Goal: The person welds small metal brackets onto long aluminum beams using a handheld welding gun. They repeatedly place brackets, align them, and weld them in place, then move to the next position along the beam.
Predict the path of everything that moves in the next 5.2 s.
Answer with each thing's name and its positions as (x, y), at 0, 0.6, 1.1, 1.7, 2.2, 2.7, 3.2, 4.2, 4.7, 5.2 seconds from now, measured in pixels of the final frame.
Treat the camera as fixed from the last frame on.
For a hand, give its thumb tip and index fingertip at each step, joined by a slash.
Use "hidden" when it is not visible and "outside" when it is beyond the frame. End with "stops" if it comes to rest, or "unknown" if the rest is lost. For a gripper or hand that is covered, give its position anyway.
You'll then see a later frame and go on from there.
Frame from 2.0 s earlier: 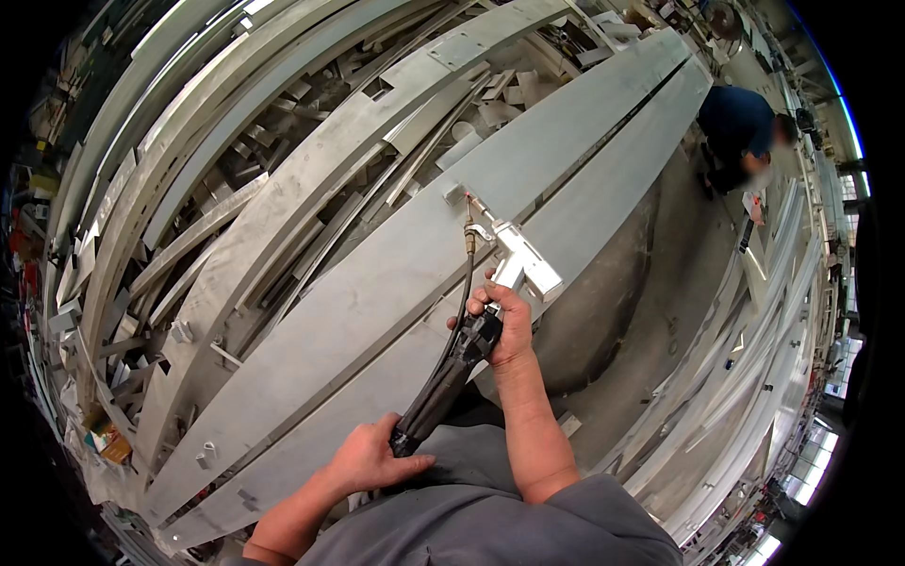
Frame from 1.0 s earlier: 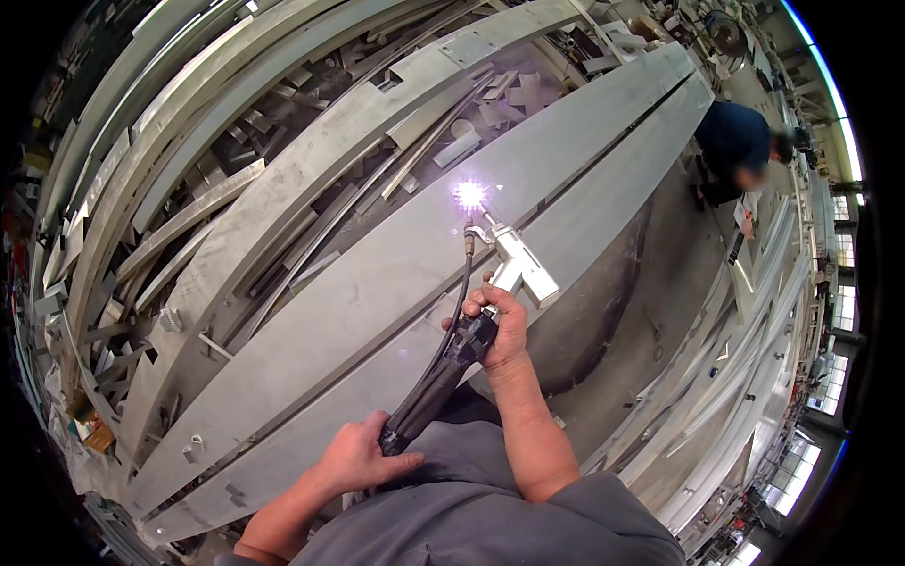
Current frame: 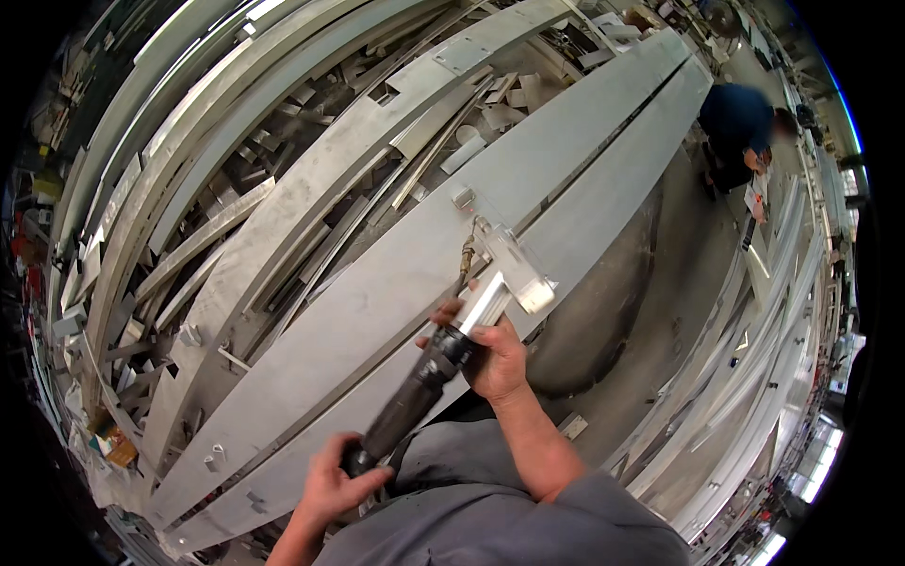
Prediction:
handheld welding gun: (477, 311) (398, 254) (397, 251) (398, 250) (393, 252) (389, 255) (385, 257) (204, 330) (222, 357) (226, 358)
clear rectangular template plate: hidden (472, 330) (472, 330) (472, 330) (472, 330) (472, 330) (472, 330) (472, 330) (461, 333) (438, 380)
left hand: (390, 473)/(359, 442) (335, 398)/(314, 361) (328, 389)/(315, 354) (326, 390)/(316, 358) (323, 394)/(313, 359) (320, 398)/(309, 365) (318, 400)/(307, 368) (282, 444)/(271, 441) (275, 393)/(276, 401) (318, 422)/(287, 416)
right hand: (476, 328)/(472, 283) (378, 262)/(399, 248) (373, 257)/(390, 252) (375, 258)/(390, 252) (371, 261)/(389, 257) (368, 268)/(388, 261) (365, 272)/(383, 264) (386, 342)/(391, 308) (463, 343)/(469, 328) (442, 392)/(453, 355)

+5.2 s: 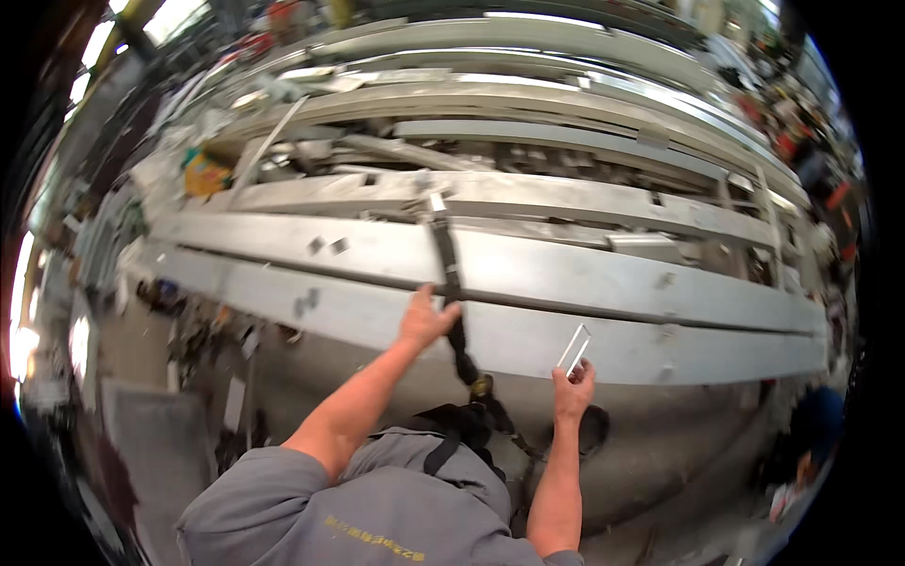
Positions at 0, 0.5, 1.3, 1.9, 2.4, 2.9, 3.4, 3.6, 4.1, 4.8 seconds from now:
clear rectangular template plate: (574, 350) (353, 359) (295, 250) stops
small metal bracket: (315, 246) (315, 246) (315, 246) (324, 265) (312, 270) (314, 256) (324, 255) (316, 255) (297, 258) (294, 269)
left hand: (460, 306)/(431, 287) (363, 375)/(361, 365) (299, 260)/(300, 256) (299, 279)/(308, 241) (297, 278)/(306, 244) stops
right hand: (554, 371)/(577, 359) (363, 387)/(378, 352) (319, 293)/(331, 280) (327, 277)/(336, 261) (319, 278)/(323, 269) (324, 274)/(328, 252) (331, 264)/(335, 256) (323, 270)/(325, 259) (307, 269)/(308, 264) (303, 282)/(304, 277)

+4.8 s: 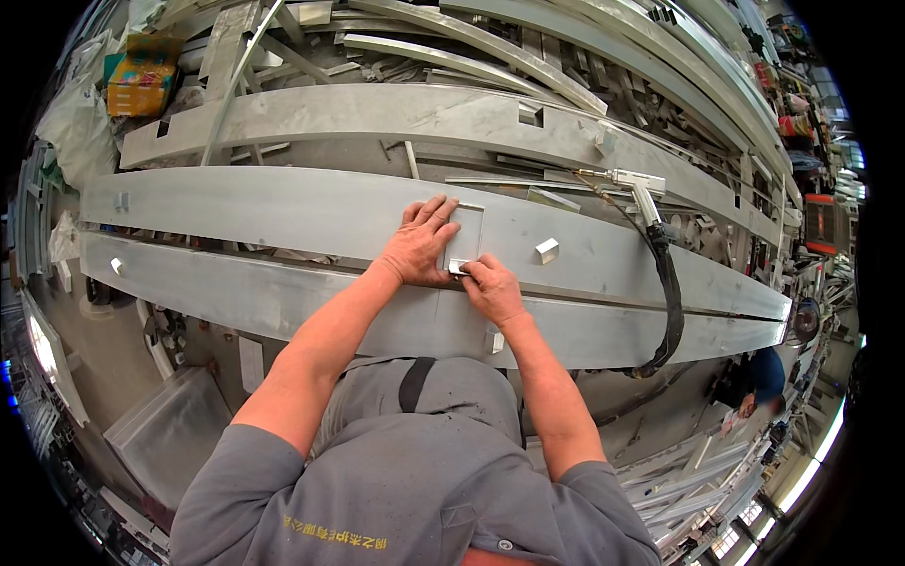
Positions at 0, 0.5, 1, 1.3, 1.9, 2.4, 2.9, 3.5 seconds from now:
handheld welding gun: (646, 207) (646, 207) (646, 207) (646, 207) (646, 207) (646, 207) (646, 209) (657, 509)
right hand: (466, 279)/(467, 272) (466, 282)/(468, 267) (460, 280)/(463, 271) (462, 277)/(464, 269) (467, 279)/(468, 272) (641, 263)/(666, 253) (641, 242)/(654, 236) (603, 519)/(631, 524)

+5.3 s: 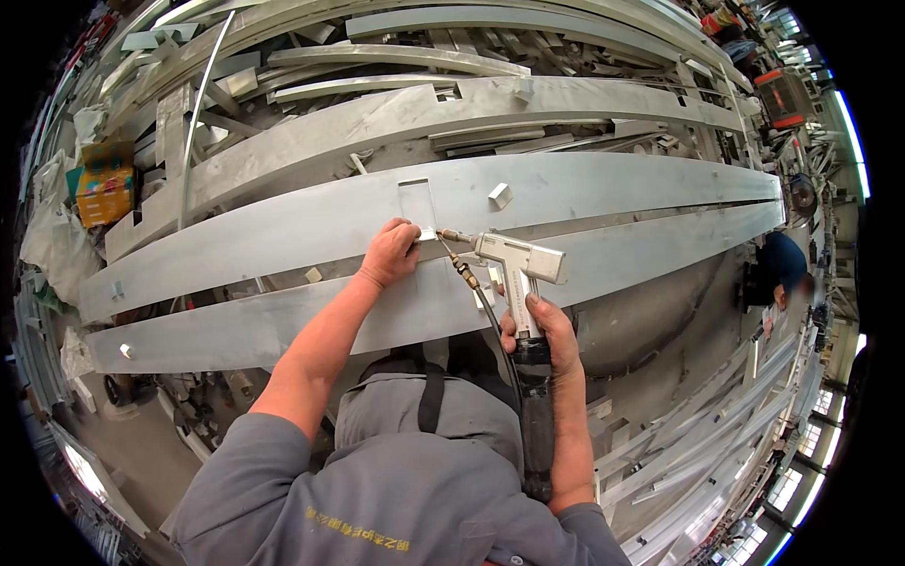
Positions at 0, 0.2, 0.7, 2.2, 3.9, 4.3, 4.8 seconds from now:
handheld welding gun: (520, 297) (519, 291) (518, 289) (550, 295) (377, 313) stops
left hand: (414, 244)/(416, 236) (412, 245)/(414, 236) (413, 245)/(413, 239) (409, 252)/(412, 233) (355, 273)/(347, 250) stops
right hand: (532, 294)/(502, 292) (528, 288)/(501, 289) (520, 290)/(497, 291) (552, 300)/(523, 293) (370, 340)/(400, 321) (366, 338)/(398, 330) (368, 343)/(397, 331)

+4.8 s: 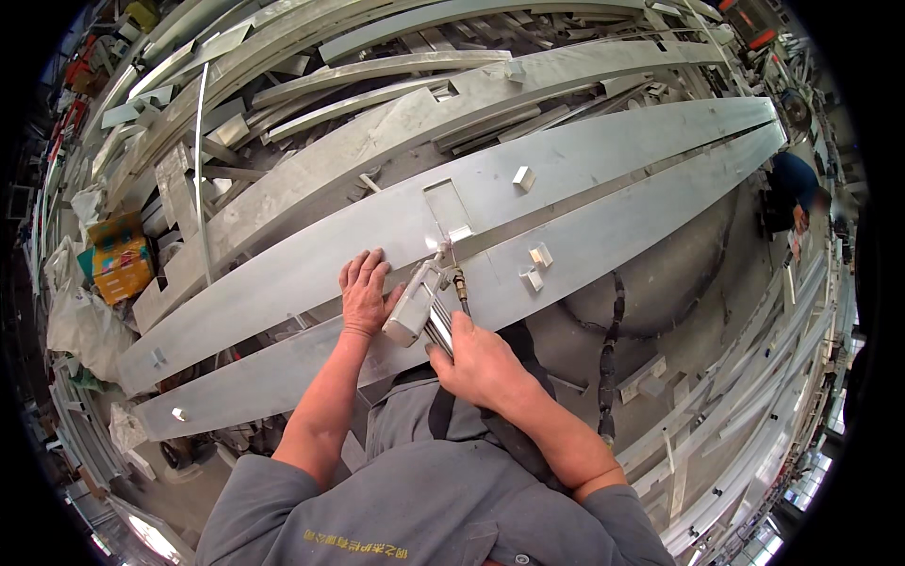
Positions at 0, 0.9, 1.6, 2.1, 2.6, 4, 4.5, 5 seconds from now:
handheld welding gun: (440, 323) (616, 297) (608, 272) (575, 246) (589, 268) (545, 229) (543, 229) (568, 247)
small metal bracket: (523, 178) (529, 180) (361, 235) (365, 233) (436, 196) (442, 186) stops
left hand: (399, 286)/(385, 266) (502, 193)/(514, 180) (352, 250)/(355, 233) (358, 244)/(354, 239) (422, 200)/(419, 196) (431, 206)/(432, 197) (430, 206)/(432, 197) (428, 220)/(416, 195)
right hand: (433, 350)/(459, 332) (610, 313)/(604, 292) (616, 290)/(597, 279) (586, 266)/(566, 259) (604, 293)/(564, 264) (555, 235)/(526, 237) (554, 232)/(526, 238) (585, 255)/(543, 243)

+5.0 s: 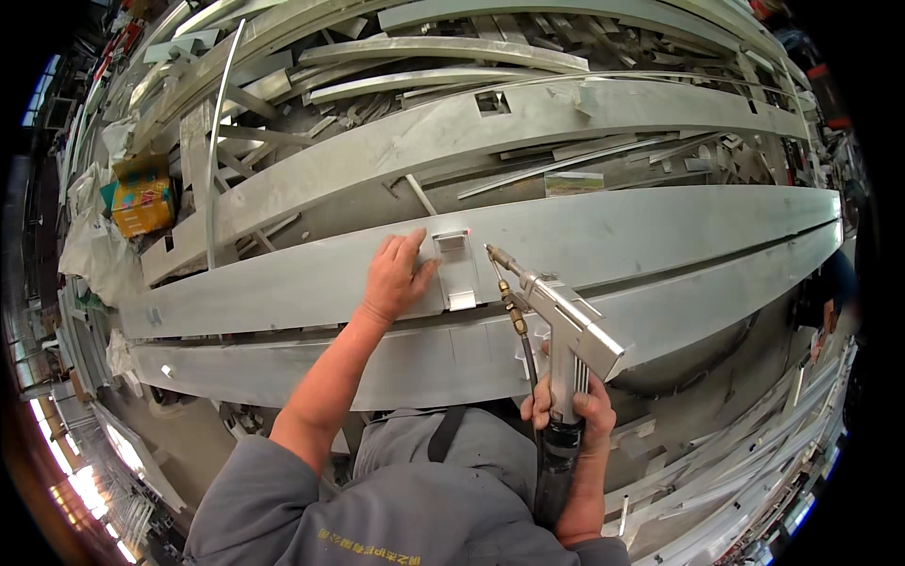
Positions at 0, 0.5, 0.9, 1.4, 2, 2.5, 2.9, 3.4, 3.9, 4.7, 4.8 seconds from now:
handheld welding gun: (568, 371) (426, 386) (404, 355) (395, 349) (393, 346) (390, 358) (390, 348) (390, 346) (391, 346) (535, 360) (545, 353)
left hand: (435, 263)/(426, 234) (332, 260)/(316, 243) (336, 261)/(317, 246) (336, 262)/(317, 246) (337, 262)/(318, 245) (337, 262)/(318, 244) (338, 262)/(318, 245) (336, 264)/(317, 245) stops
right hand: (580, 395)/(545, 347) (417, 412)/(433, 363) (391, 383)/(415, 342) (383, 374)/(412, 342) (377, 370)/(411, 342) (375, 381)/(410, 341) (375, 374)/(407, 337) (377, 370)/(410, 340) (377, 371)/(411, 341) (535, 387)/(510, 341) (557, 375)/(521, 332)

